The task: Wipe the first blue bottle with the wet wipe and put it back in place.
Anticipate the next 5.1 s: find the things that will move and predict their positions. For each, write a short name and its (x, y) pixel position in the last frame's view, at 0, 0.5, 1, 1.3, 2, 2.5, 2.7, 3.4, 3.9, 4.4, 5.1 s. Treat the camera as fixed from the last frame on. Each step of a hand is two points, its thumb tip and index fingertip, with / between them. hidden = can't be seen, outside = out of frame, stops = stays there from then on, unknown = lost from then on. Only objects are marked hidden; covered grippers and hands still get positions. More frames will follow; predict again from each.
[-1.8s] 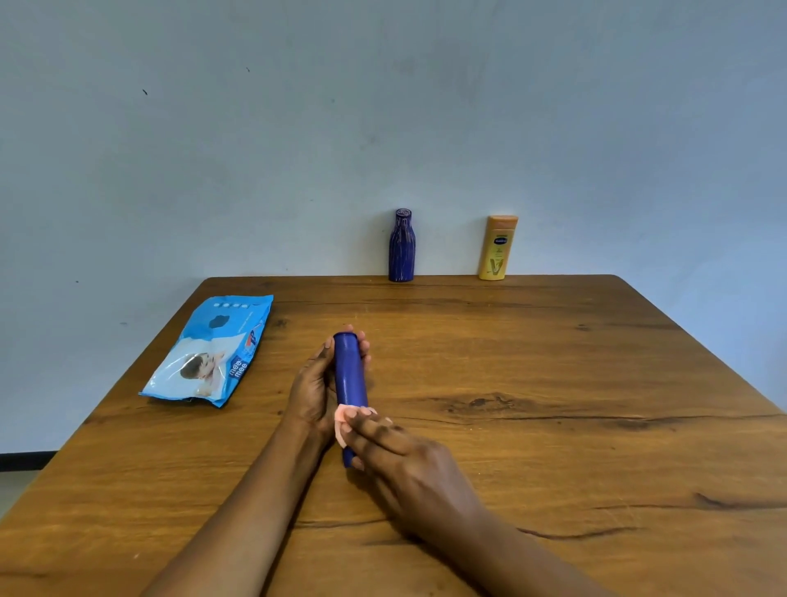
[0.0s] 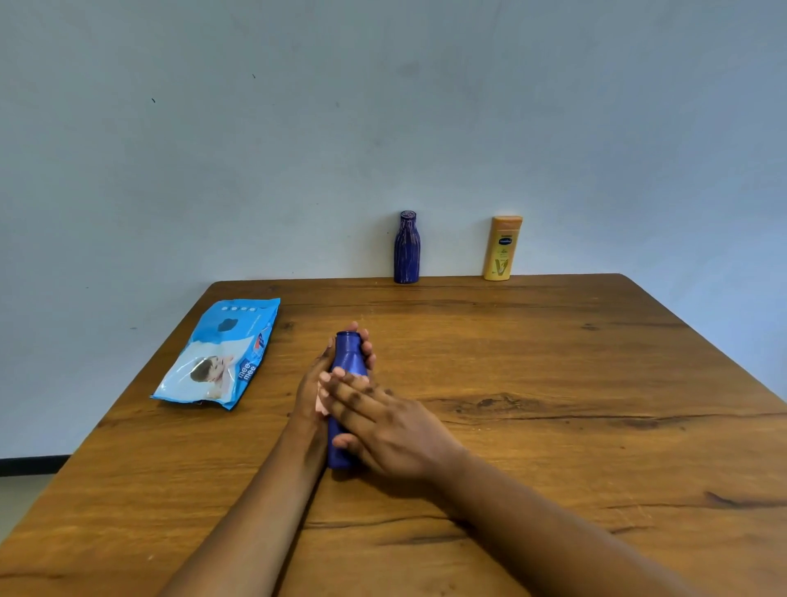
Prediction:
plain blue bottle: hidden hidden (355, 396) (360, 397) (403, 403) (392, 407) (392, 411) (392, 404) (391, 408) stops
pink wet wipe: hidden hidden (342, 423) (355, 440) (400, 323) (389, 345) (395, 357) (393, 349) (400, 349) (410, 334) (408, 339)

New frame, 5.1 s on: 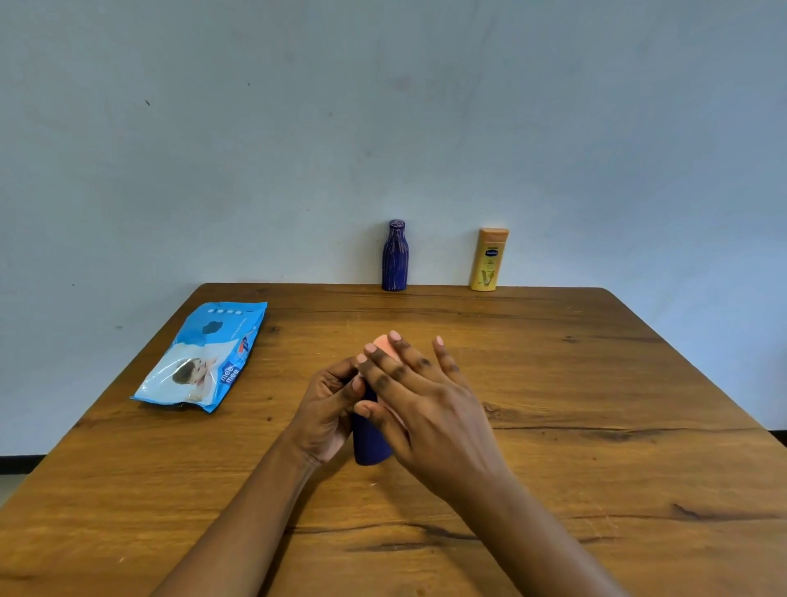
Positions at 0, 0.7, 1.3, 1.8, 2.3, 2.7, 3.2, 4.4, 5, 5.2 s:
plain blue bottle: (370, 417) (374, 403) (392, 444) (414, 402) (417, 422) (417, 424) (416, 416) stops
pink wet wipe: (385, 348) (467, 390) (468, 402) (513, 380) (413, 391) (416, 395) (440, 426) (419, 404) (443, 358) (405, 383)
left hand: (374, 376)/(389, 356) (372, 374)/(368, 342) (390, 461)/(396, 394) (439, 417)/(419, 349) (429, 418)/(419, 353) (431, 419)/(421, 353) (437, 425)/(422, 352) (424, 411)/(403, 353) (425, 409)/(401, 354) (419, 405)/(406, 354)
right hand: (365, 392)/(367, 357) (470, 382)/(465, 346) (472, 397)/(473, 363) (516, 371)/(522, 335) (428, 449)/(398, 392) (425, 467)/(406, 398) (421, 429)/(424, 389) (428, 422)/(411, 373) (465, 385)/(442, 357) (432, 414)/(409, 386)

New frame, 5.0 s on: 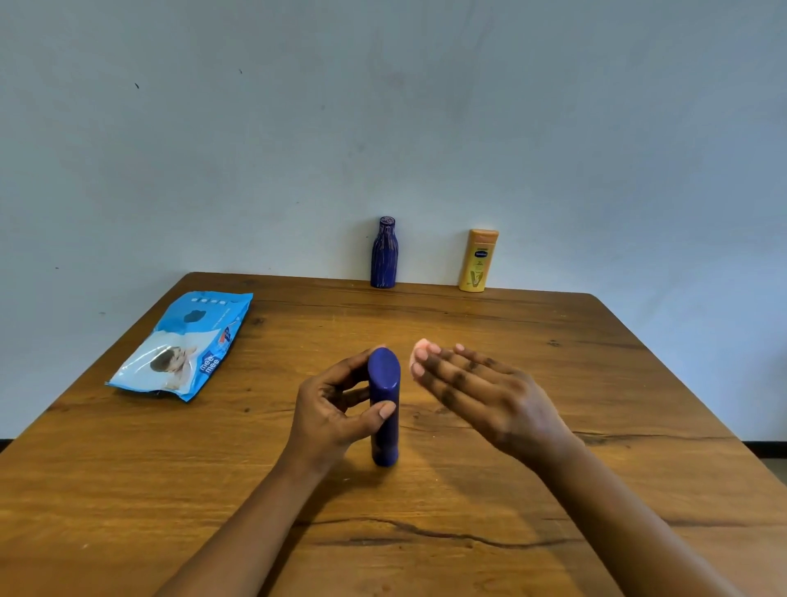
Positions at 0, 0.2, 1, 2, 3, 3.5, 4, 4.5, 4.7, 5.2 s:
plain blue bottle: (385, 409) (387, 414) (388, 415) (396, 419) (365, 424) (322, 324) (313, 260) (315, 252) stops
pink wet wipe: (421, 356) (380, 379) (381, 360) (397, 372) (446, 391) (434, 371) (386, 333) (376, 328) stops
left hand: (398, 405)/(379, 350) (393, 402)/(384, 350) (394, 410)/(389, 346) (405, 426)/(403, 352) (315, 427)/(333, 386) (313, 297)/(300, 285) (323, 231)/(303, 228) (319, 227)/(304, 222) (314, 228)/(303, 221) (308, 226)/(311, 213)
right hand: (441, 383)/(419, 355) (406, 411)/(383, 382) (414, 394)/(376, 358) (431, 403)/(398, 374) (454, 387)/(446, 367) (440, 368)/(437, 348) (390, 331)/(388, 314) (379, 326)/(375, 309) stops

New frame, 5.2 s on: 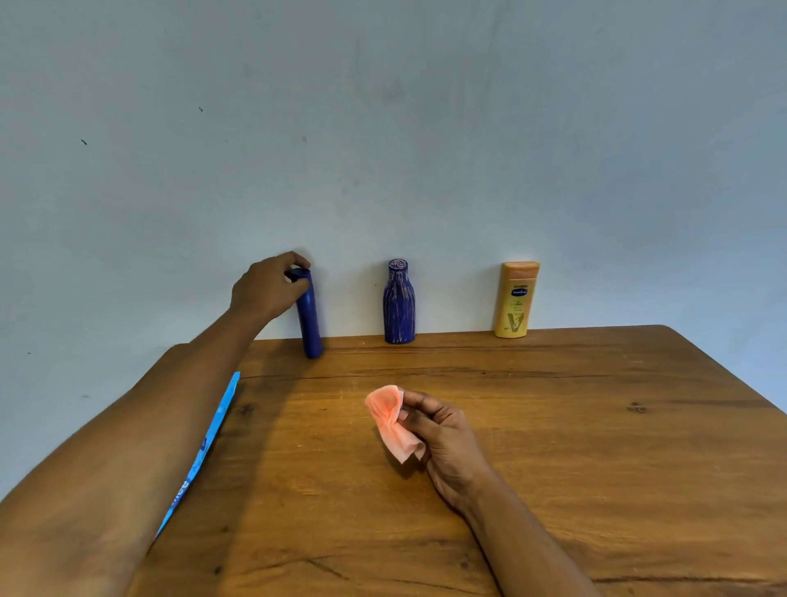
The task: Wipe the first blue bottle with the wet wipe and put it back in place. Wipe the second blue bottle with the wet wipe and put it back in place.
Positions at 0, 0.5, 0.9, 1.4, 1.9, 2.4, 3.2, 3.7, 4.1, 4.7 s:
streaked blue bottle: (398, 303) (398, 303) (398, 303) (398, 303) (398, 303) (398, 303) (400, 304) (400, 303) (402, 469) (407, 556)
pink wet wipe: (392, 422) (392, 422) (390, 425) (388, 426) (392, 427) (391, 428) (447, 384) (455, 377) (511, 434) (386, 589)
left hand: (301, 282)/(304, 265) (295, 282)/(304, 262) (299, 284)/(304, 263) (299, 282)/(303, 260) (301, 294)/(303, 264) (300, 290)/(297, 263) (412, 261)/(382, 251) (406, 258)/(387, 261) (391, 393)/(370, 391) (374, 482)/(397, 479)
right hand: (397, 415)/(387, 393) (397, 415)/(387, 393) (396, 418)/(384, 396) (394, 420)/(381, 399) (397, 419)/(383, 398) (396, 420)/(383, 399) (456, 406)/(444, 370) (466, 395)/(457, 365) (528, 473)/(514, 427) outside/(382, 589)

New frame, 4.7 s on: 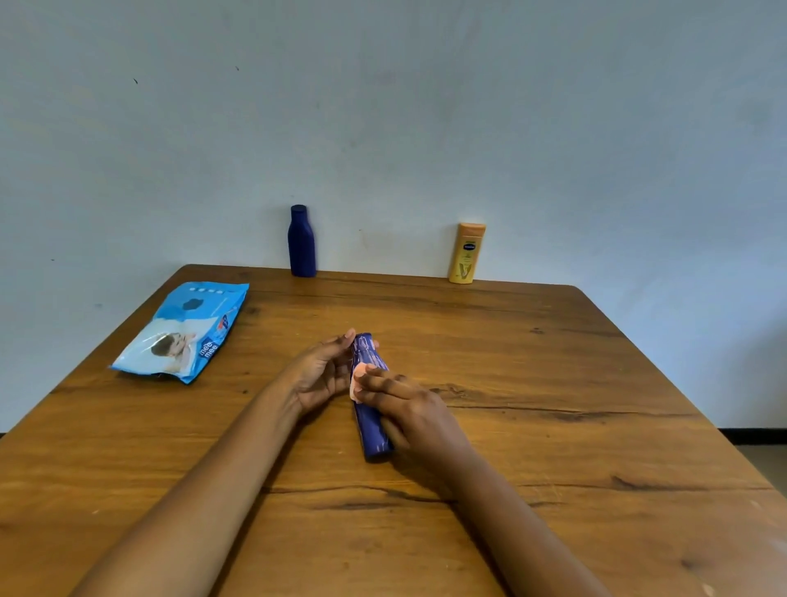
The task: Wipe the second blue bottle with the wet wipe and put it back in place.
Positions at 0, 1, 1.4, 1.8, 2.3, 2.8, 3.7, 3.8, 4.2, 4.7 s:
streaked blue bottle: (370, 399) (359, 401) (357, 403) (368, 406) (364, 407) (355, 407) (355, 401) (354, 400) (358, 398) (361, 398)
pink wet wipe: (360, 380) (341, 344) (342, 346) (356, 344) (350, 340) (347, 369) (342, 367) (337, 406) (345, 428) (349, 432)
right hand: (380, 411)/(357, 385) (358, 384)/(341, 351) (354, 391)/(342, 352) (364, 390)/(357, 349) (356, 380)/(351, 347) (365, 409)/(347, 372) (340, 413)/(338, 368) (341, 460)/(328, 411) (352, 493)/(333, 441) (366, 482)/(343, 438)

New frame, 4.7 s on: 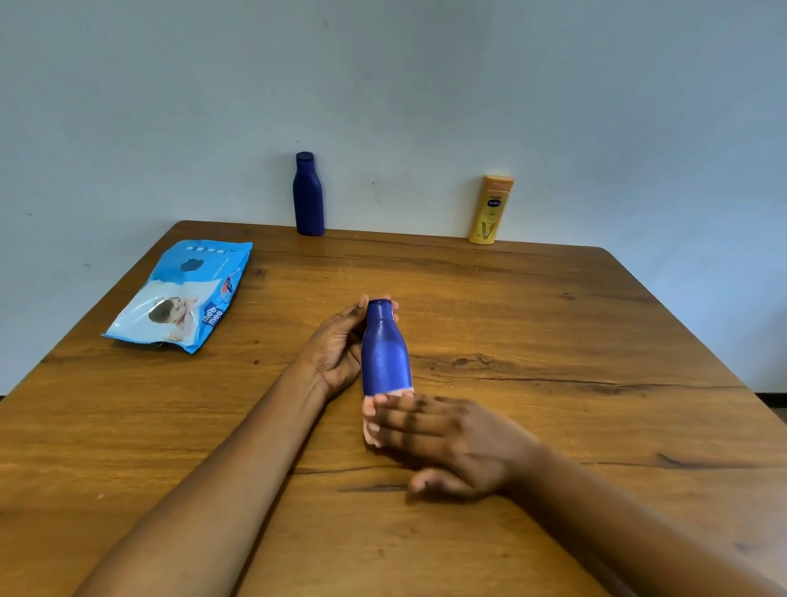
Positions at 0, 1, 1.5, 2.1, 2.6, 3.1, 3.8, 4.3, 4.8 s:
streaked blue bottle: (385, 370) (367, 364) (361, 357) (368, 360) (371, 362) (373, 364) (363, 364) (365, 368) (373, 360)
pink wet wipe: (378, 410) (373, 325) (373, 315) (381, 359) (384, 380) (385, 384) (369, 320) (373, 325) (373, 393)
right hand: (401, 465)/(370, 414) (334, 391)/(372, 319) (314, 374)/(368, 302) (305, 435)/(367, 353) (311, 480)/(371, 383) (335, 462)/(368, 383) (359, 358)/(355, 304) (363, 370)/(352, 316) (377, 445)/(349, 391)

